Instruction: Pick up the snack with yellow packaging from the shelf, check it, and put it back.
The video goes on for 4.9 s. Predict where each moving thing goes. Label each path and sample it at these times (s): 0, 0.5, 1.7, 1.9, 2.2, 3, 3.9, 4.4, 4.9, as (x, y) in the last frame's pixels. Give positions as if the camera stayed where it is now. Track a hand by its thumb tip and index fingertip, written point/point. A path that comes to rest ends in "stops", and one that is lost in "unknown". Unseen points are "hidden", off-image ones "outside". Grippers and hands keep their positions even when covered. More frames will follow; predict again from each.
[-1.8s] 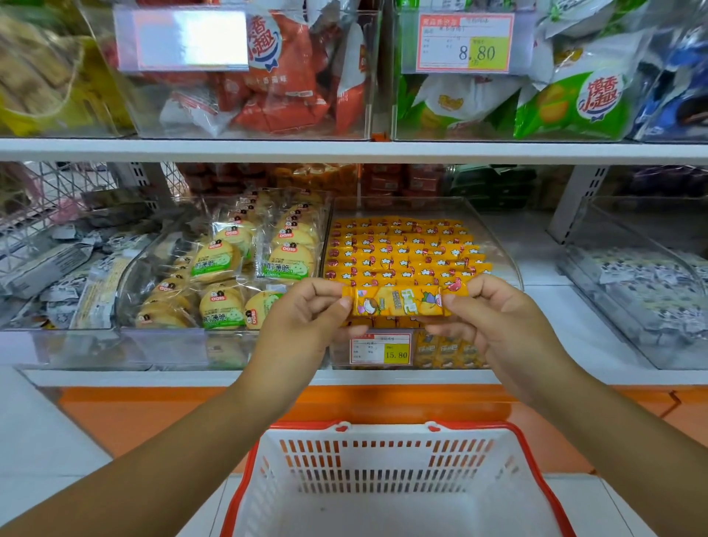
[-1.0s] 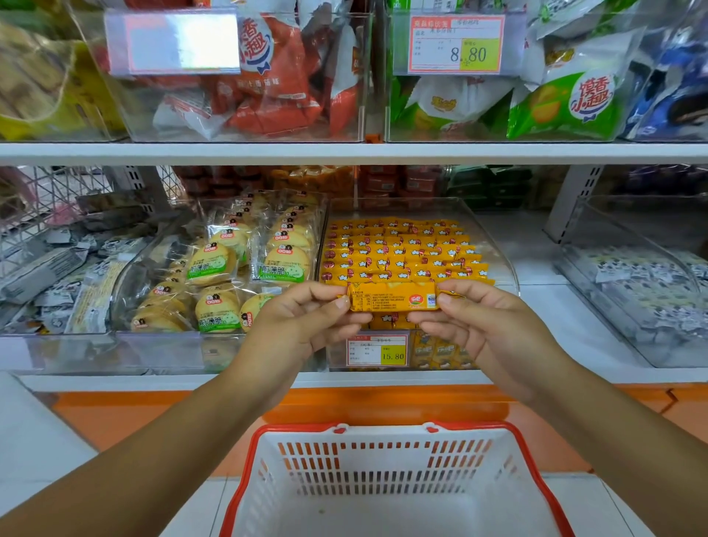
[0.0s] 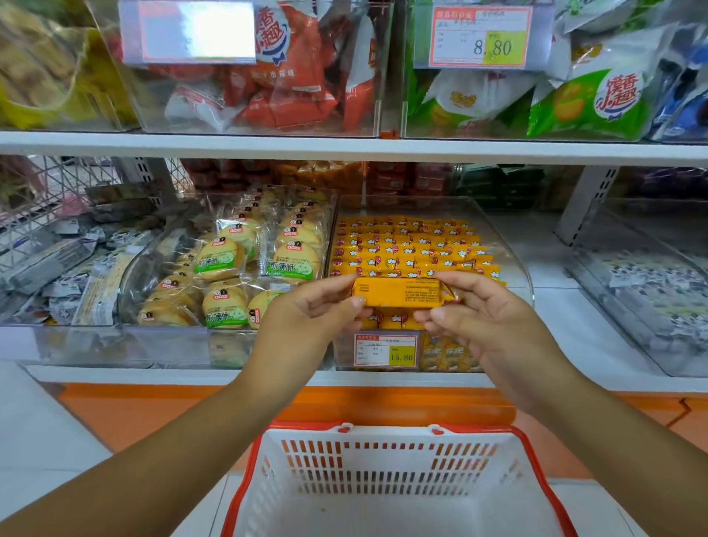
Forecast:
yellow snack packet: (398, 292) (407, 260) hidden hidden hidden hidden hidden hidden hidden
yellow snack packet: hidden hidden (343, 289) (352, 272) (389, 289) (400, 307) stops
left hand: (356, 299)/(356, 270) (342, 295)/(330, 258) (335, 336)/(344, 311) (339, 332)/(344, 301) (350, 307)/(348, 286) (348, 304)/(366, 283) (350, 292)/(358, 281) (347, 301)/(360, 276) (347, 300)/(356, 307)
right hand: (438, 311)/(432, 274) (427, 252)/(428, 236) (340, 271)/(343, 279) (375, 246)/(369, 248) (441, 282)/(439, 283) (452, 303)/(435, 290) (449, 301)/(443, 298) (453, 308)/(438, 291) (455, 301)/(460, 316)

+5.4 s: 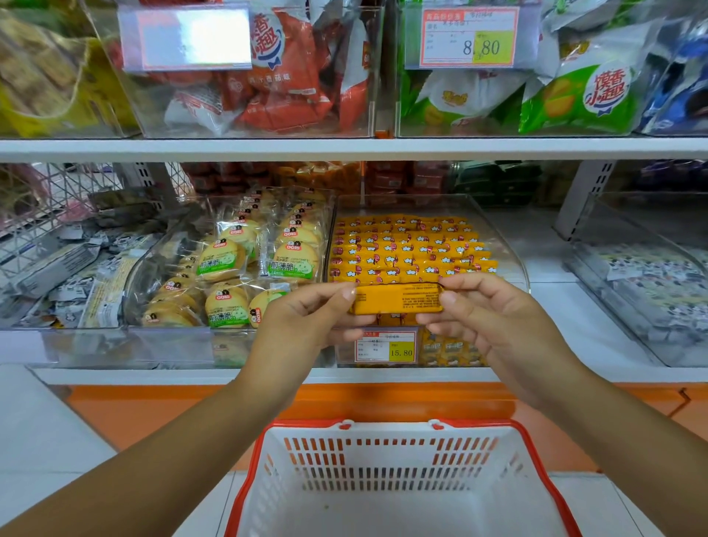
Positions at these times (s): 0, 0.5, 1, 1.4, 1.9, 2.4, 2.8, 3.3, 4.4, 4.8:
yellow snack packet: (397, 299) (406, 298) (374, 261) (346, 302) hidden hidden hidden hidden hidden hidden
yellow snack packet: hidden hidden hidden hidden (341, 274) (396, 270) (411, 302) (408, 298) (401, 292) (403, 288)
left hand: (348, 293)/(358, 283) (347, 291)/(359, 304) (333, 309)/(323, 267) (333, 313)/(321, 272) (332, 313)/(320, 273) (358, 292)/(360, 271) (368, 315)/(362, 298) (355, 308)/(364, 281) (352, 300)/(358, 285) (351, 303)/(357, 279)
right hand: (445, 299)/(435, 283) (438, 304)/(429, 277) (388, 258)/(392, 249) (346, 292)/(354, 305) (337, 259)/(344, 264) (444, 258)/(444, 260) (450, 300)/(453, 289) (453, 303)/(444, 287) (452, 299)/(441, 282) (450, 300)/(435, 279)

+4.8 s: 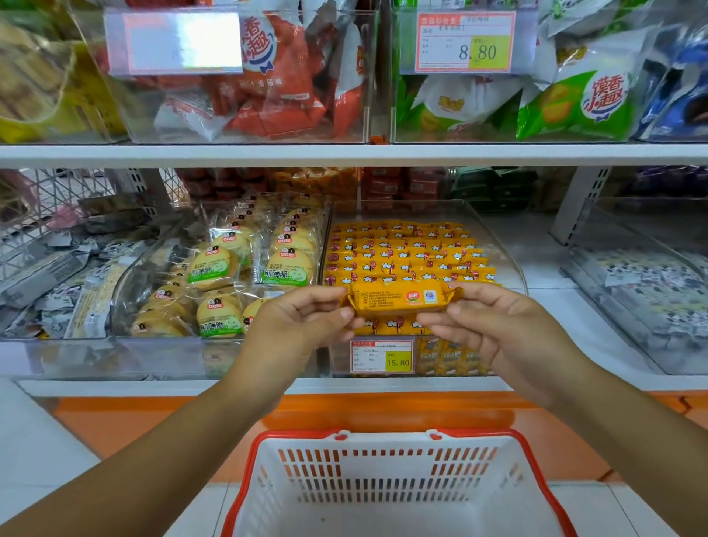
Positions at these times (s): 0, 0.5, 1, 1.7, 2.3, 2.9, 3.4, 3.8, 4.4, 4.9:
yellow snack packet: (399, 297) (399, 301) (400, 303) (397, 305) (342, 271) (336, 293) hidden hidden hidden hidden
yellow snack packet: hidden hidden hidden hidden hidden hidden (363, 284) (367, 267) (402, 300) (401, 308)
left hand: (346, 313)/(352, 288) (343, 299)/(339, 292) (350, 315)/(355, 300) (351, 310)/(359, 309) (328, 312)/(318, 281) (328, 315)/(318, 283) (349, 317)/(340, 282) (350, 315)/(345, 289) (379, 316)/(370, 282) (349, 309)/(363, 283)
right hand: (448, 309)/(432, 287) (451, 300)/(455, 288) (449, 303)/(438, 287) (443, 299)/(450, 303) (342, 266)/(345, 258) (353, 281)/(357, 285) (357, 270)/(359, 273) (374, 236)/(370, 239) (452, 298)/(448, 293) (447, 308)/(434, 294)

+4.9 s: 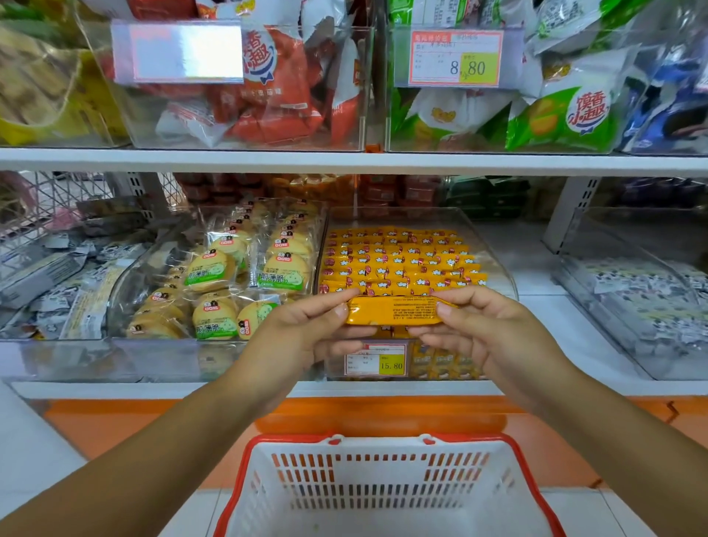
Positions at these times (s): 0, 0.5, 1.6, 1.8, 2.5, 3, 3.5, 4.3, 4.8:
yellow snack packet: (394, 311) (392, 311) (398, 309) (396, 306) (394, 308) (392, 312) (404, 311) (362, 306) hidden
left hand: (343, 311)/(357, 286) (342, 307)/(355, 312) (341, 317)/(350, 304) (345, 317)/(348, 298) (345, 306)/(356, 293) (342, 313)/(351, 297) (352, 320)/(361, 307) (338, 345)/(344, 313) (396, 344)/(372, 286)
right hand: (439, 312)/(427, 298) (442, 311)/(445, 314) (447, 307)/(428, 296) (443, 318)/(431, 292) (442, 303)/(433, 295) (440, 315)/(428, 298) (434, 309)/(436, 306) (359, 291)/(353, 289) (376, 290)/(373, 292)

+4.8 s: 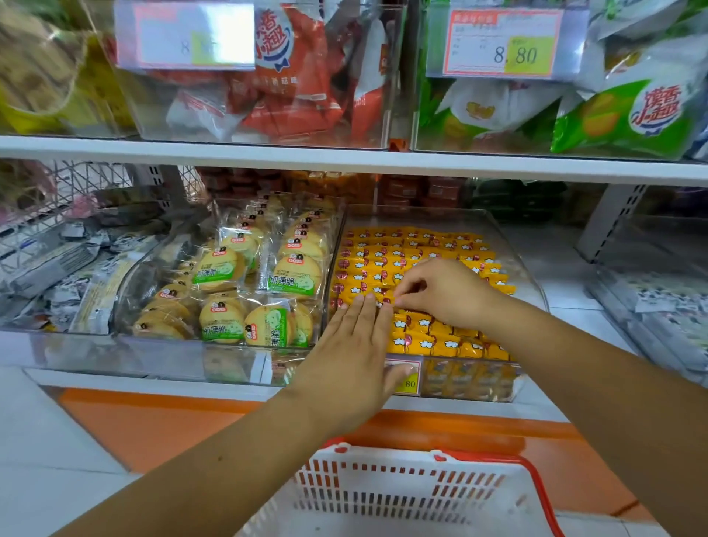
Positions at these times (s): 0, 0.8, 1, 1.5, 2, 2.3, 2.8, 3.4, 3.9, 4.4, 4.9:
yellow snack packet: (398, 309) (429, 329) (426, 335) (420, 337) (412, 341) (411, 338) (416, 332) (414, 340) (411, 337) (415, 336) (426, 337)
left hand: (410, 360)/(388, 294) (394, 346)/(394, 306) (394, 348)/(383, 322) (369, 343)/(379, 315) (359, 335)/(355, 345) (358, 327)/(368, 321) (358, 338)/(370, 321) (356, 336)/(362, 343) (358, 327)/(363, 317) (362, 341)/(369, 324) (380, 346)/(384, 352)
right hand: (392, 298)/(389, 299) (480, 318)/(478, 321) (470, 337)/(469, 325) (467, 342)/(455, 327) (463, 340)/(477, 340) (458, 337)/(455, 334) (470, 339)/(459, 321) (467, 343)/(474, 356) (462, 336)/(456, 327) (468, 343)/(456, 320) (469, 328)/(468, 329)

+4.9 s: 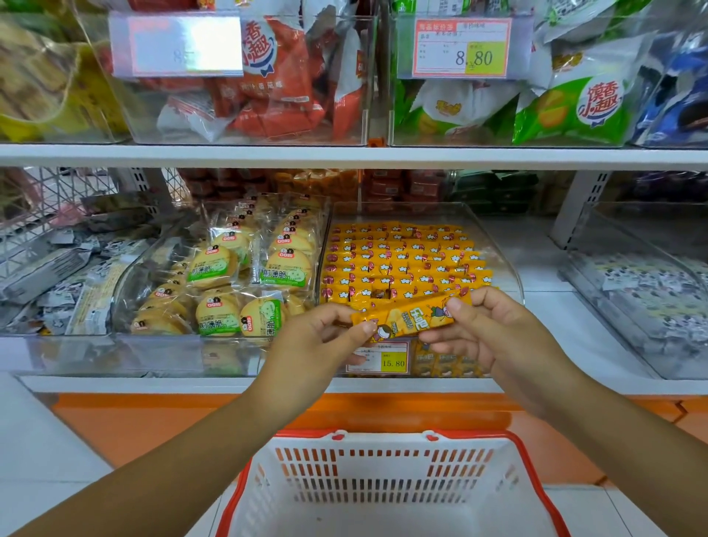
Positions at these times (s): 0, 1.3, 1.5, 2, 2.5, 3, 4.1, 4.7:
yellow snack packet: hidden (405, 295) (405, 275) (420, 303) stops
left hand: (370, 326)/(373, 332) (411, 333)/(394, 282) (411, 331)/(390, 269) (394, 311)/(395, 284) (371, 307)/(382, 285) (364, 301)/(378, 300) (361, 309)/(367, 294) (366, 303)/(364, 309)
right hand: (449, 304)/(449, 307) (395, 286)/(397, 289) (411, 255)/(408, 263) (468, 290)/(468, 290) (465, 304)/(457, 295) (464, 306)/(472, 312) (460, 309)/(449, 294) (466, 302)/(466, 308)

